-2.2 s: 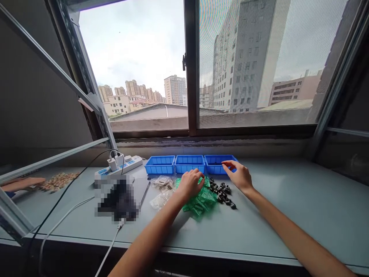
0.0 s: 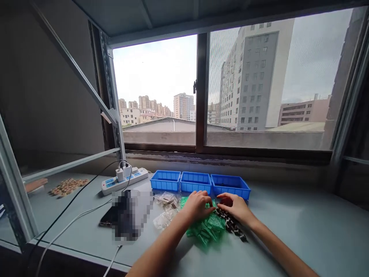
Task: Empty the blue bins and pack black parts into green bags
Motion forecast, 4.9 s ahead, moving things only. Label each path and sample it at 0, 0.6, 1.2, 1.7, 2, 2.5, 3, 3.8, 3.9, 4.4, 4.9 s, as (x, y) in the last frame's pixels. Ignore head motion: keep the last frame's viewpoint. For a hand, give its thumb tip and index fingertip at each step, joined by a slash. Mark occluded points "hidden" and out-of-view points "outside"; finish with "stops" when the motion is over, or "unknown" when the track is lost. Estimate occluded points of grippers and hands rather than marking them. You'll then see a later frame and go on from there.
small black part: hidden (217, 203) (214, 195) (215, 194) (214, 193) (215, 194) (215, 192) (218, 190) (221, 189) (233, 184) (233, 183)
left hand: (214, 210)/(212, 208) (214, 209)/(213, 208) (217, 205)/(213, 199) (216, 200)/(213, 197) (215, 199)/(215, 197) (216, 198)/(214, 196) (214, 195)/(214, 192) (212, 197)/(212, 194) (212, 198)/(212, 197) (215, 195)/(210, 198) (214, 197)/(211, 200)
right hand: (218, 205)/(216, 201) (219, 205)/(217, 203) (214, 198)/(214, 195) (216, 196)/(214, 192) (216, 195)/(214, 192) (215, 195)/(214, 192) (216, 195)/(214, 192) (218, 192)/(215, 191) (220, 189)/(218, 190) (232, 184)/(230, 184) (234, 183)/(231, 183)

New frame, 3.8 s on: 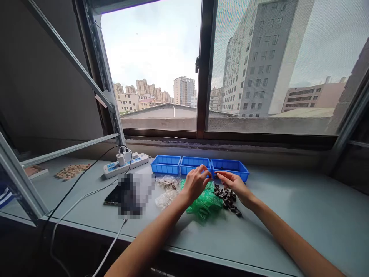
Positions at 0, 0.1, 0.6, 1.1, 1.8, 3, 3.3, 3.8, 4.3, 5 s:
small black part: (216, 173) (219, 172) (231, 168) (231, 167) (231, 167) hidden hidden hidden hidden hidden
left hand: (210, 179)/(210, 177) (209, 180)/(210, 179) (213, 178)/(208, 181) (212, 180)/(209, 182) (212, 181)/(209, 184) (208, 187)/(208, 187) (208, 185)/(207, 185) (206, 187)/(207, 188) (205, 184)/(208, 185) (214, 188)/(211, 183)
right hand: (216, 175)/(213, 174) (218, 172)/(216, 173) (230, 168)/(228, 168) (232, 166)/(229, 166) (231, 169)/(229, 167) (216, 191)/(216, 190) (215, 191)/(216, 190) (215, 190)/(213, 188) (215, 190)/(215, 190) (212, 181)/(216, 186)

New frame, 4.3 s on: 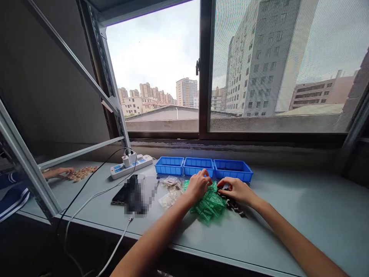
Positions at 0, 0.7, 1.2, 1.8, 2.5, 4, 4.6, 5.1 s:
small black part: (218, 189) (217, 182) (216, 180) (217, 180) (217, 179) (234, 165) hidden hidden
left hand: (209, 185)/(211, 185) (217, 188)/(215, 183) (216, 184)/(213, 180) (216, 183)/(214, 179) (216, 182)/(215, 177) (218, 183)/(215, 184) (218, 187)/(213, 189) (216, 184)/(213, 186)
right hand: (218, 190)/(218, 190) (215, 181)/(219, 186) (216, 181)/(214, 182) (216, 181)/(216, 184) (216, 179)/(216, 183) (233, 165)/(232, 166) (221, 181)/(220, 181) (218, 189)/(219, 191)

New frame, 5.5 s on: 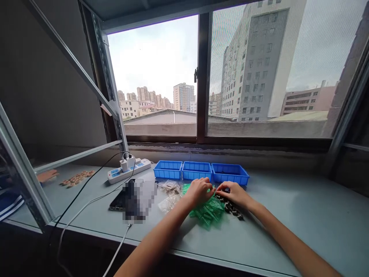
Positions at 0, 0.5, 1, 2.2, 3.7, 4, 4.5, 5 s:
small black part: hidden hidden (215, 185) (217, 184) (220, 177) (227, 173) (232, 170) hidden
left hand: (214, 191)/(211, 193) (216, 196)/(210, 198) (219, 200)/(214, 200) (218, 191)/(215, 187) (215, 189)/(216, 190) (217, 192)/(215, 191) (217, 186)/(214, 189) (215, 186)/(213, 188)
right hand: (216, 193)/(217, 195) (215, 191)/(215, 186) (215, 186)/(214, 184) (217, 186)/(216, 183) (219, 178)/(218, 178) (225, 174)/(224, 174) (232, 171)/(230, 171) (221, 187)/(221, 186)

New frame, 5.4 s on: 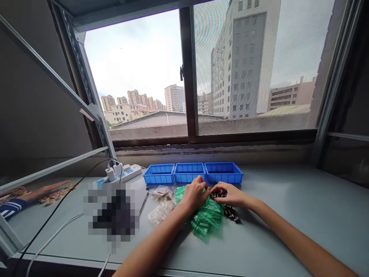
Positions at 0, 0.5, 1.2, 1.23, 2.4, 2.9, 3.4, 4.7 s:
small black part: hidden (211, 194) (211, 182) (210, 182) (211, 178) (227, 169) hidden hidden
right hand: (216, 200)/(210, 196) (213, 197)/(210, 195) (212, 183)/(210, 184) (212, 183)/(210, 184) (212, 181)/(209, 180) (225, 169)/(225, 170) (223, 175)/(223, 169) (215, 195)/(217, 196)

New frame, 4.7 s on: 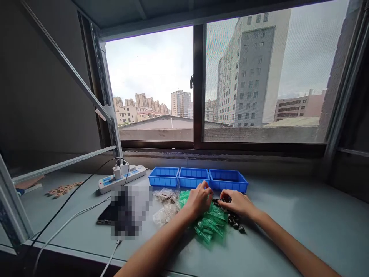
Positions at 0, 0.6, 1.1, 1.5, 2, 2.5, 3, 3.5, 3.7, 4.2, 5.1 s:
small black part: (219, 200) (219, 195) (216, 192) (215, 191) (214, 191) (214, 188) (219, 183) (231, 178) hidden hidden hidden
left hand: (210, 195)/(212, 196) (211, 195)/(212, 194) (213, 196)/(212, 191) (216, 198)/(213, 197) (216, 198)/(212, 195) (212, 192)/(213, 189) (215, 194)/(213, 189) (213, 192)/(212, 194) (213, 192)/(213, 189) stops
right hand: (219, 201)/(221, 203) (217, 195)/(221, 200) (216, 193)/(217, 191) (215, 194)/(214, 188) (214, 192)/(213, 185) (214, 193)/(213, 185) (219, 184)/(215, 185) (229, 178)/(228, 179) (229, 179)/(227, 178) (219, 192)/(224, 198) (218, 202)/(217, 201)

